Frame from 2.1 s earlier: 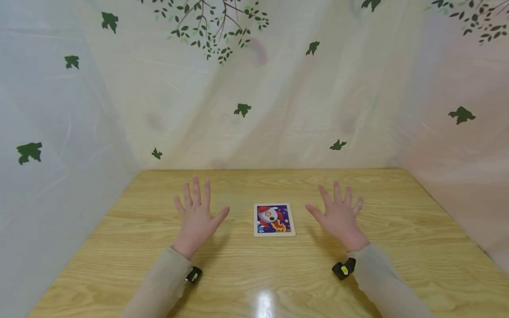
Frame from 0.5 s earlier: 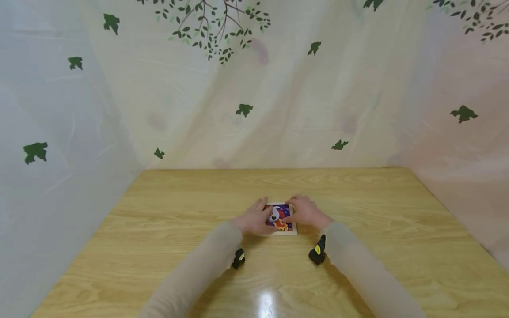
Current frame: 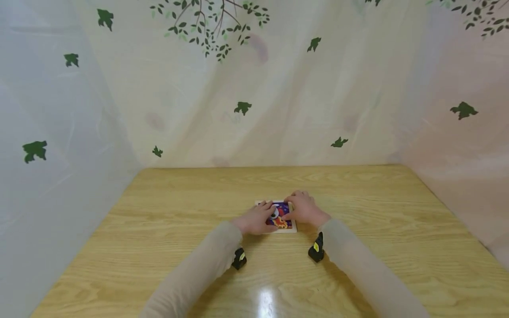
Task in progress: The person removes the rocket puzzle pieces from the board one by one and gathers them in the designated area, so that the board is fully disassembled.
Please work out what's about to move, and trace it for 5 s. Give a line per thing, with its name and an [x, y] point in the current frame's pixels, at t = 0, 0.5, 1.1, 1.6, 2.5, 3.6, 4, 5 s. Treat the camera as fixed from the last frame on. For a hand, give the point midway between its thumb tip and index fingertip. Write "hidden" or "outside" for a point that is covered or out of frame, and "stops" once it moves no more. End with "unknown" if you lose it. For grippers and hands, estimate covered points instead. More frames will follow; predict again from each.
purple corner puzzle piece: [284, 207] [284, 207] [283, 206] [283, 209] [285, 204] [324, 207] [340, 208] [343, 214]
right hand: [284, 210] [283, 210] [283, 210] [282, 212] [286, 201] [325, 202] [340, 205] [345, 214]

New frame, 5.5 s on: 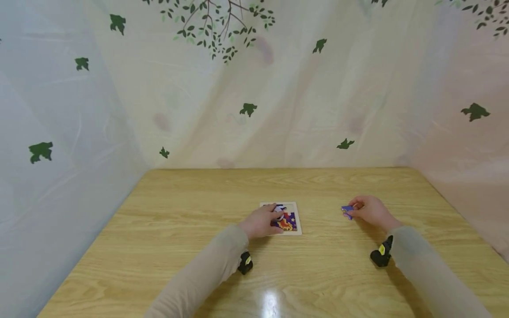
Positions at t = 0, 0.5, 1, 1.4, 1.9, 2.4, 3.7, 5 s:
right hand: [349, 210] [348, 211] [350, 212] [347, 213] [350, 217] [349, 216] [296, 209] [284, 210]

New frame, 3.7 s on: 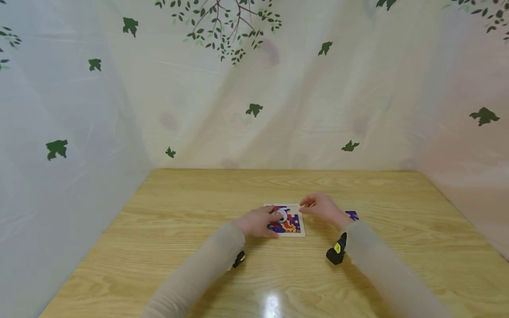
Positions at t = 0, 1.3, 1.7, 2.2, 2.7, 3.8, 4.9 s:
right hand: [301, 207] [288, 208] stops

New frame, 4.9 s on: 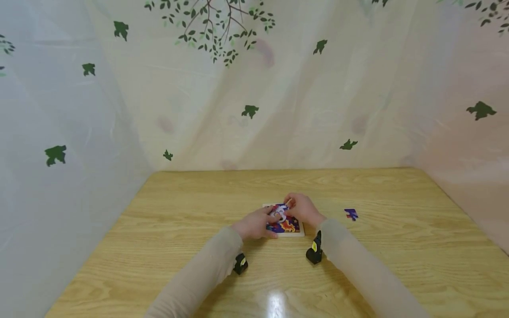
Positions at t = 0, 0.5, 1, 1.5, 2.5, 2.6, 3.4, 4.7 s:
white, red and purple edge puzzle piece: [282, 208] [282, 208] [289, 204] [308, 201] [334, 209] [334, 210] [336, 212] [334, 215]
right hand: [285, 209] [285, 209] [292, 204] [312, 202] [336, 212] [337, 212] [339, 214] [332, 214]

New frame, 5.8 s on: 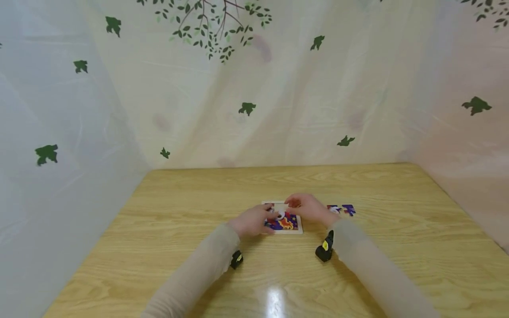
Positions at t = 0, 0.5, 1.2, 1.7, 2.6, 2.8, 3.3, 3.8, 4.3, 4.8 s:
right hand: [286, 206] [283, 207] [276, 207] [273, 207] [273, 208] [273, 208] [273, 207] [271, 208] [270, 208] [273, 201]

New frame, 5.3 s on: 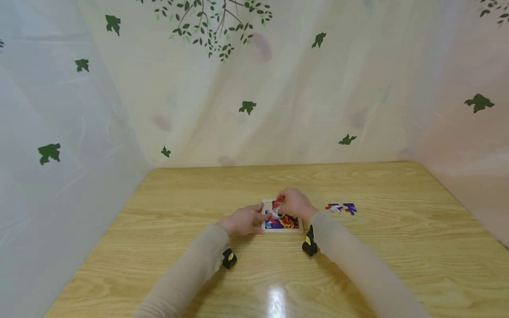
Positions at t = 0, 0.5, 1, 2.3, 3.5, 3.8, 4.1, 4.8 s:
red corner puzzle piece: [277, 205] [286, 205] [303, 203] [320, 207] stops
right hand: [278, 207] [288, 205] [303, 202] [321, 208] [321, 209] [322, 209] [322, 209] [320, 204]

